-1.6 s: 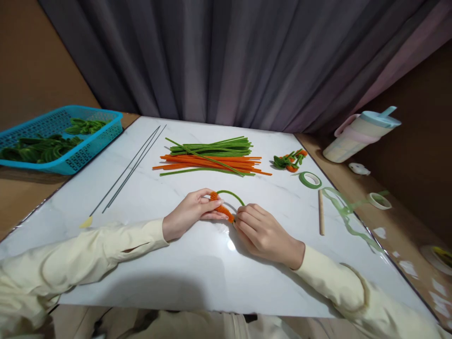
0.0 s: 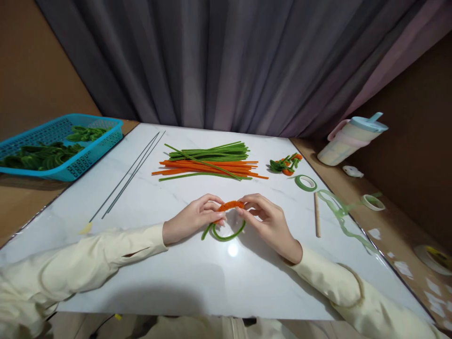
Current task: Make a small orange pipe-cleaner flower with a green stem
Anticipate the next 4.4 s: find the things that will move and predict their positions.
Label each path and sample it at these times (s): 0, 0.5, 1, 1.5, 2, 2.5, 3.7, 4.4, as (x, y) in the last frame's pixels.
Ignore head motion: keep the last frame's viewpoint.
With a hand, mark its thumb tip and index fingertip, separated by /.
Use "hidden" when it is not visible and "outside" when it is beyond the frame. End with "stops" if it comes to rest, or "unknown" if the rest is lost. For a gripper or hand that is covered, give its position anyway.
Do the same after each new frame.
green pipe-cleaner loop with orange coil: (229, 207) (230, 217) (229, 216) (229, 222) (228, 224) (228, 229) (229, 221) (228, 224)
left hand: (227, 212)/(225, 206) (228, 223)/(226, 216) (227, 223)/(224, 214) (228, 225)/(225, 220) (227, 223)/(228, 219) (230, 231)/(230, 230) (224, 228)/(223, 219) (228, 229)/(227, 226)
right hand: (240, 211)/(238, 204) (235, 218)/(231, 216) (235, 221)/(229, 214) (233, 228)/(232, 224) (234, 232)/(232, 227) (235, 233)/(232, 232) (238, 224)/(236, 224) (236, 226)/(231, 225)

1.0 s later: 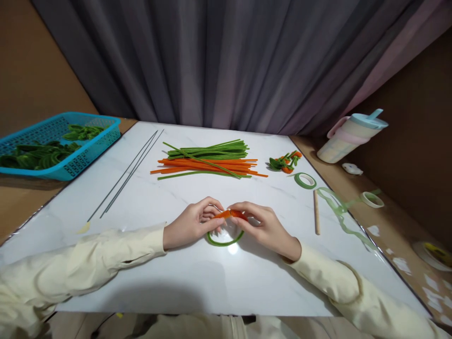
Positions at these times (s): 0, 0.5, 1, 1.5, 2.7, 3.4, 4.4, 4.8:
green pipe-cleaner loop with orange coil: (228, 215) (228, 221) (227, 222) (227, 227) (228, 220) (227, 222) (232, 207) (231, 211)
left hand: (226, 221)/(223, 212) (228, 224)/(224, 219) (226, 221)/(227, 218) (229, 229)/(229, 228) (223, 226)/(222, 218) (227, 227)/(226, 224) (218, 217)/(216, 211) (215, 214)/(220, 214)
right hand: (234, 219)/(228, 212) (232, 226)/(231, 223) (233, 231)/(231, 225) (234, 231)/(231, 231) (237, 223)/(235, 222) (235, 224)/(230, 223) (242, 209)/(239, 207) (241, 213)/(238, 213)

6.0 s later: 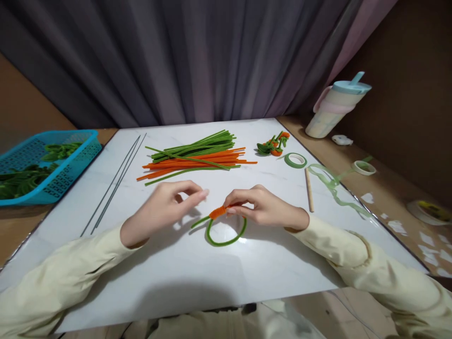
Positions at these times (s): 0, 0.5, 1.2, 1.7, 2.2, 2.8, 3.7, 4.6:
green pipe-cleaner loop with orange coil: (221, 213) (220, 211) (218, 212) (217, 212) (212, 188) (212, 196) stops
left hand: (207, 196)/(204, 207) (226, 205)/(230, 212) (222, 205)/(225, 212) (219, 205)/(223, 211) (210, 193)/(215, 188) (208, 198)/(209, 192) (218, 201)/(219, 197) (214, 183)/(214, 192)
right hand: (230, 211)/(227, 211) (232, 205)/(222, 195) (236, 206)/(217, 195) (229, 203)/(216, 191) (229, 205)/(225, 206) (222, 212)/(223, 218) (237, 217)/(237, 220) (234, 212)/(227, 214)

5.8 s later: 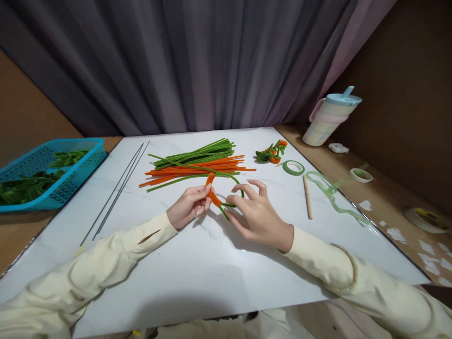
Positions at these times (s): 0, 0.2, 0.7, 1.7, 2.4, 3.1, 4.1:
right hand: (229, 210)/(228, 207) (234, 209)/(228, 212) (231, 212)/(226, 219) (233, 211)/(227, 216) (231, 206)/(226, 207) (236, 207)/(227, 210) (229, 210)/(222, 213)

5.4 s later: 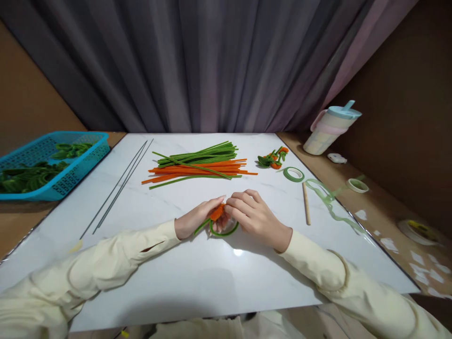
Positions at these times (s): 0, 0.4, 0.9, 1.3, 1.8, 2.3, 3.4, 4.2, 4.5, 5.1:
green pipe-cleaner loop with orange coil: (218, 214) (220, 216) (222, 214) (218, 219) (219, 223) (218, 219) (225, 201) (230, 207) stops
left hand: (226, 196)/(224, 223) (230, 208)/(229, 219) (229, 206)/(231, 211) (231, 204)/(227, 213) (231, 207)/(225, 214) (228, 207)/(221, 213) (222, 206)/(229, 199) (219, 213)/(230, 210) (220, 211)/(228, 204) (221, 209)/(227, 207)
right hand: (234, 211)/(225, 212) (235, 211)/(231, 212) (235, 211)/(232, 211) (230, 221)/(231, 222) (232, 217)/(229, 220) (243, 209)/(236, 217) (237, 203)/(238, 198) (235, 208)/(231, 212) stops

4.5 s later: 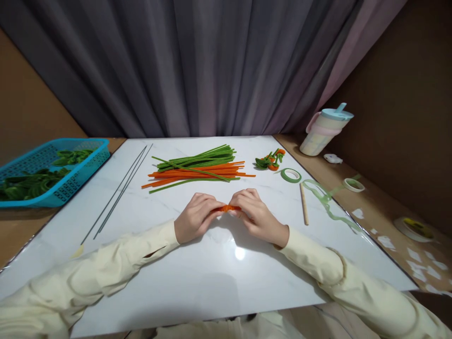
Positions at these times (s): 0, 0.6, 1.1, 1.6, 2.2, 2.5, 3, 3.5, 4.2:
green pipe-cleaner loop with orange coil: (227, 208) (226, 208) (225, 208) (222, 210) (223, 213) (224, 214) (227, 201) stops
left hand: (219, 213)/(227, 206) (220, 211)/(226, 209) (219, 211)/(222, 207) (220, 215)/(225, 207) (221, 217)/(227, 212) (221, 218)/(228, 213) (220, 207)/(228, 200) (219, 197)/(227, 195) (216, 194)/(222, 193)
right hand: (232, 210)/(230, 212) (230, 211)/(229, 212) (234, 208)/(224, 207) (236, 209)/(227, 211) (229, 211)/(229, 214) (230, 211)/(231, 216) (235, 197)/(233, 197) (233, 200)/(234, 201) (241, 197)/(235, 196)

